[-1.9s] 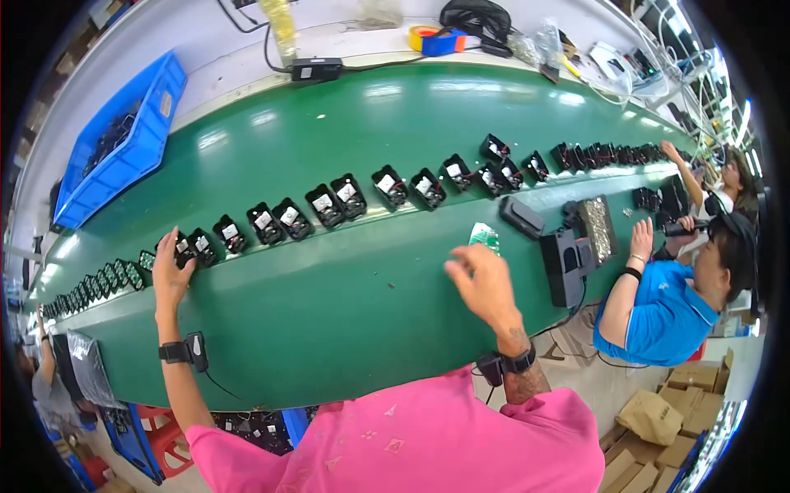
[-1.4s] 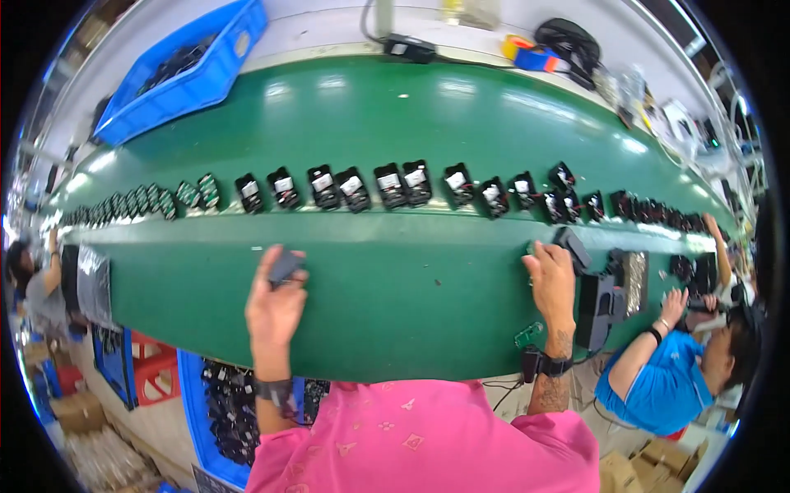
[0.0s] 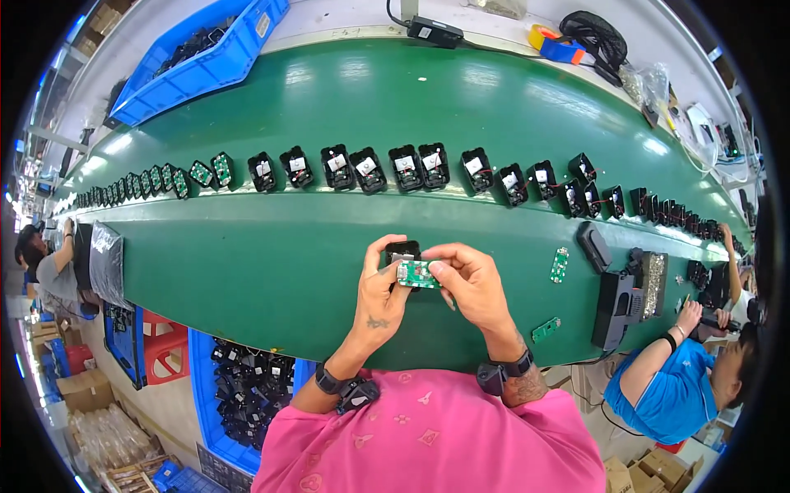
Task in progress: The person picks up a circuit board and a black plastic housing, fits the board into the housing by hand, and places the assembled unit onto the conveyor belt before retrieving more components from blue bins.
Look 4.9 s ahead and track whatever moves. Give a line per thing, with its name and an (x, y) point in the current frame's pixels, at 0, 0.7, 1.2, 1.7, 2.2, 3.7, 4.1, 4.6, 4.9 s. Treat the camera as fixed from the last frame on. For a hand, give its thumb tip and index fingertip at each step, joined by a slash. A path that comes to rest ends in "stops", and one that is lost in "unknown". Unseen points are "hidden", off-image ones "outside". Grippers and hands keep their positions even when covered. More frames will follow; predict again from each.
black plastic housing: (402, 255) (419, 261) (418, 259) (409, 248) (414, 248) (422, 262) (424, 261) (416, 251) (412, 246)
green circuit board: (418, 274) (414, 267) (416, 260) (416, 258) (424, 268) (434, 282) (436, 282) (413, 271) (414, 270)
left hand: (411, 277)/(417, 261) (425, 277)/(417, 238) (416, 264)/(412, 236) (410, 258)/(398, 225) (415, 271)/(405, 239) (417, 285)/(418, 262) (420, 287)/(417, 259) (430, 272)/(408, 226) (416, 274)/(403, 229)
right hand: (433, 266)/(425, 257) (422, 271)/(419, 263) (420, 268)/(421, 263) (428, 270)/(430, 266) (429, 280)/(434, 281) (437, 287)/(437, 286) (440, 289)/(441, 288) (438, 262)/(440, 260) (440, 265)/(441, 263)

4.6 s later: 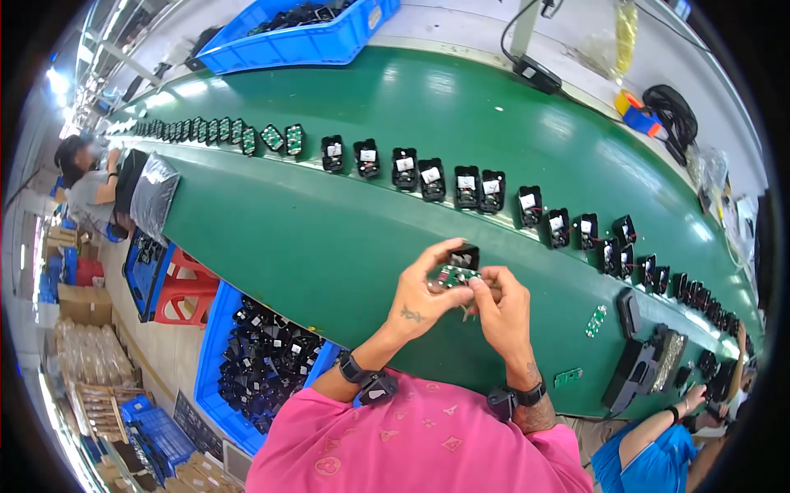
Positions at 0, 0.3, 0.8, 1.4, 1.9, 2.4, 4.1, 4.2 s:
black plastic housing: (462, 261) (460, 257) (477, 282) (477, 273) (471, 275) (420, 248) (283, 144) (283, 144)
black plastic housing: (332, 153) (332, 153) (332, 153) (332, 153) (332, 153) (332, 153) (428, 273) (428, 273)
green circuit board: (456, 277) (459, 277) (484, 289) (479, 284) (472, 273) (422, 249) (282, 143) (282, 143)
green circuit board: (596, 320) (596, 320) (596, 320) (596, 320) (596, 320) (596, 320) (431, 270) (430, 273)
left hand: (467, 286)/(459, 239) (453, 285)/(453, 240) (470, 292)/(486, 258) (461, 287)/(474, 251) (464, 270)/(468, 254) (410, 242)/(413, 227) (431, 287)/(438, 283) (431, 287)/(438, 281)
right hand: (477, 279)/(479, 278) (478, 282)/(479, 282) (500, 275)/(502, 292) (484, 290)/(490, 300) (476, 280)/(482, 251) (439, 262)/(441, 237) (450, 279)/(446, 267) (448, 279)/(443, 269)

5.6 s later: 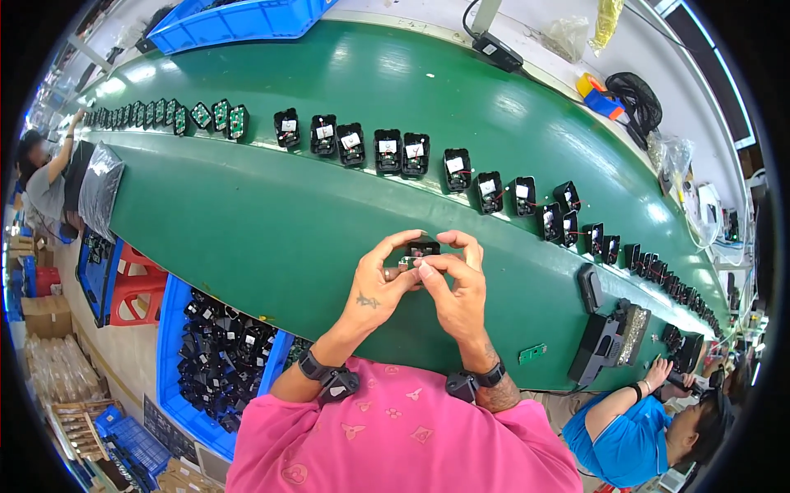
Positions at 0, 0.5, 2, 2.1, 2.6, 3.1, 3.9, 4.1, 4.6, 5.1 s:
black plastic housing: (422, 254) (414, 240) (401, 250) (415, 257) (408, 259) (416, 258) (360, 230) (250, 161) (241, 122) (241, 122)
black plastic housing: (288, 128) (288, 128) (288, 128) (288, 128) (288, 128) (288, 128) (288, 128) (288, 128) (288, 128) (272, 175)
green circuit board: (413, 263) (416, 259) (398, 266) (410, 268) (401, 271) (415, 262) (359, 230) (248, 160) (240, 121) (240, 121)
green circuit board: (532, 354) (532, 354) (532, 354) (532, 354) (532, 354) (532, 354) (532, 354) (532, 354) (532, 354) (518, 369)
left hand: (423, 271)/(417, 231) (408, 263)/(403, 224) (403, 268)/(407, 223) (414, 274)/(427, 227) (399, 258)/(413, 224) (406, 262)/(406, 232) (355, 225)/(358, 208) (250, 159)/(249, 143) (278, 150)/(271, 102) (260, 176)/(271, 155)
right hand: (423, 270)/(422, 261) (423, 271)/(427, 272) (425, 262)/(422, 256) (432, 260)/(429, 268) (422, 265)/(427, 286) (419, 266)/(432, 279) (372, 231)/(374, 211) (444, 256)/(447, 239) (530, 350)/(557, 320) (520, 371)/(540, 350)

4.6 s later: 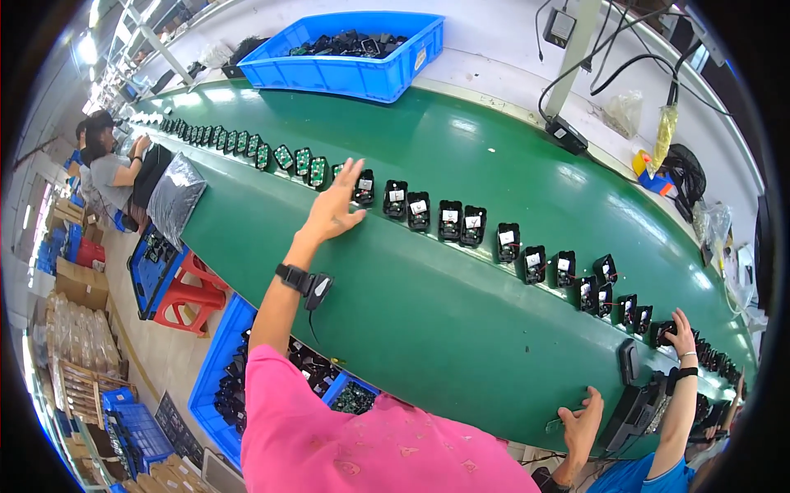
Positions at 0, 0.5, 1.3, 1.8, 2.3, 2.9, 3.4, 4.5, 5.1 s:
black plastic housing: (364, 187) (358, 234) (479, 367) (481, 367) (473, 342) (483, 343) (491, 337) stops
green circuit board: (555, 424) (548, 434) (497, 347) (494, 372) (507, 370) (505, 360) (509, 349) stops
left hand: (361, 209)/(359, 163) (348, 232)/(357, 215) (490, 368)/(492, 382) (483, 375)/(488, 371) (481, 356)/(484, 352) (482, 360)/(495, 346) (486, 350)/(496, 316) stops
right hand: (564, 416)/(593, 390) (551, 436)/(572, 418) (512, 361)/(518, 351) (488, 386)/(489, 359) (498, 371)/(494, 360) (508, 350)/(508, 362) (509, 350)/(515, 344) (505, 356)/(509, 355) (502, 351)/(508, 353)

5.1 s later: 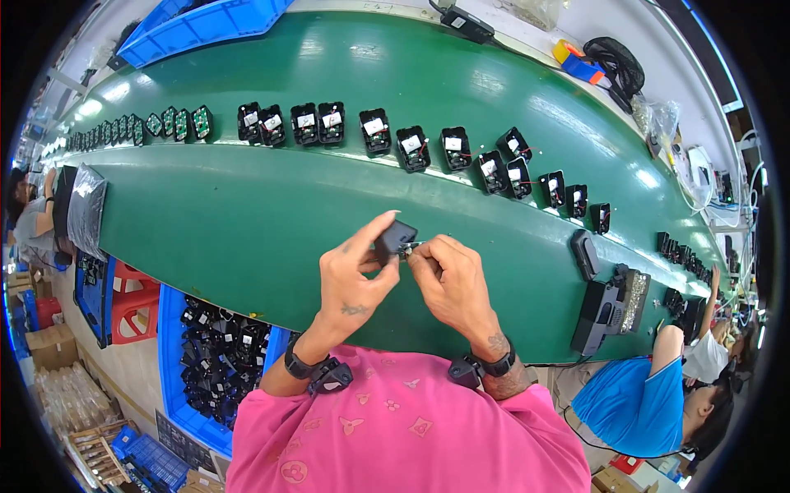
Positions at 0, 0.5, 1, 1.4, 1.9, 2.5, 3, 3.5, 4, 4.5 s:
black plastic housing: (395, 240) (393, 230) (410, 238) (418, 241) (422, 238) (414, 238) (277, 195) (218, 122) (217, 107) (217, 107)
green circuit board: (407, 249) (411, 251) (430, 249) (423, 267) (426, 248) (414, 238) (277, 193) (217, 121) (217, 107) (217, 107)
left hand: (393, 260)/(389, 212) (395, 242)/(385, 208) (402, 239)/(403, 211) (417, 260)/(415, 215) (406, 255)/(410, 209) (405, 235)/(409, 215) (268, 189)/(270, 172) (210, 116)/(201, 109) (321, 400)/(324, 408) (324, 385)/(310, 370)
right hand: (414, 258)/(421, 258) (430, 250)/(426, 242) (450, 233)/(441, 244) (431, 246)/(432, 258) (432, 246)/(436, 258) (419, 238)/(417, 205) (357, 235)/(362, 205) (346, 250)/(349, 248) (350, 234)/(354, 231) (313, 386)/(310, 379)

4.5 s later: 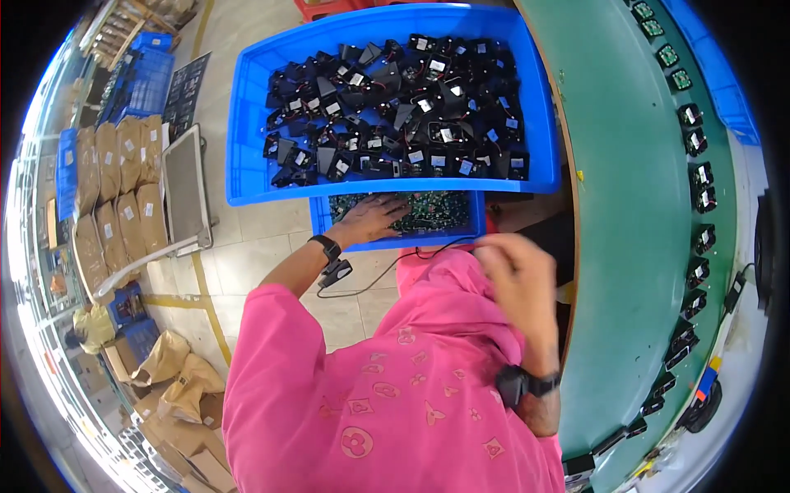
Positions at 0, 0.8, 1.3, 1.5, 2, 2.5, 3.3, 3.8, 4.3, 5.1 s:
left hand: (395, 232)/(405, 209) (419, 221)/(418, 218) (419, 236)/(416, 230) (423, 241)/(420, 236) (410, 242)/(405, 232) (412, 245)/(396, 222) (408, 244)/(407, 230) (390, 220)/(383, 217) (395, 216)/(386, 208) (391, 206)/(394, 203)
right hand: (487, 252)/(486, 242) (418, 240)/(425, 227) (437, 218)/(438, 210) (437, 231)/(438, 217) (430, 231)/(431, 220) (424, 242)/(424, 231) (412, 239)/(412, 228) (397, 215)/(397, 216) (397, 205)/(387, 213) (400, 198)/(397, 203)

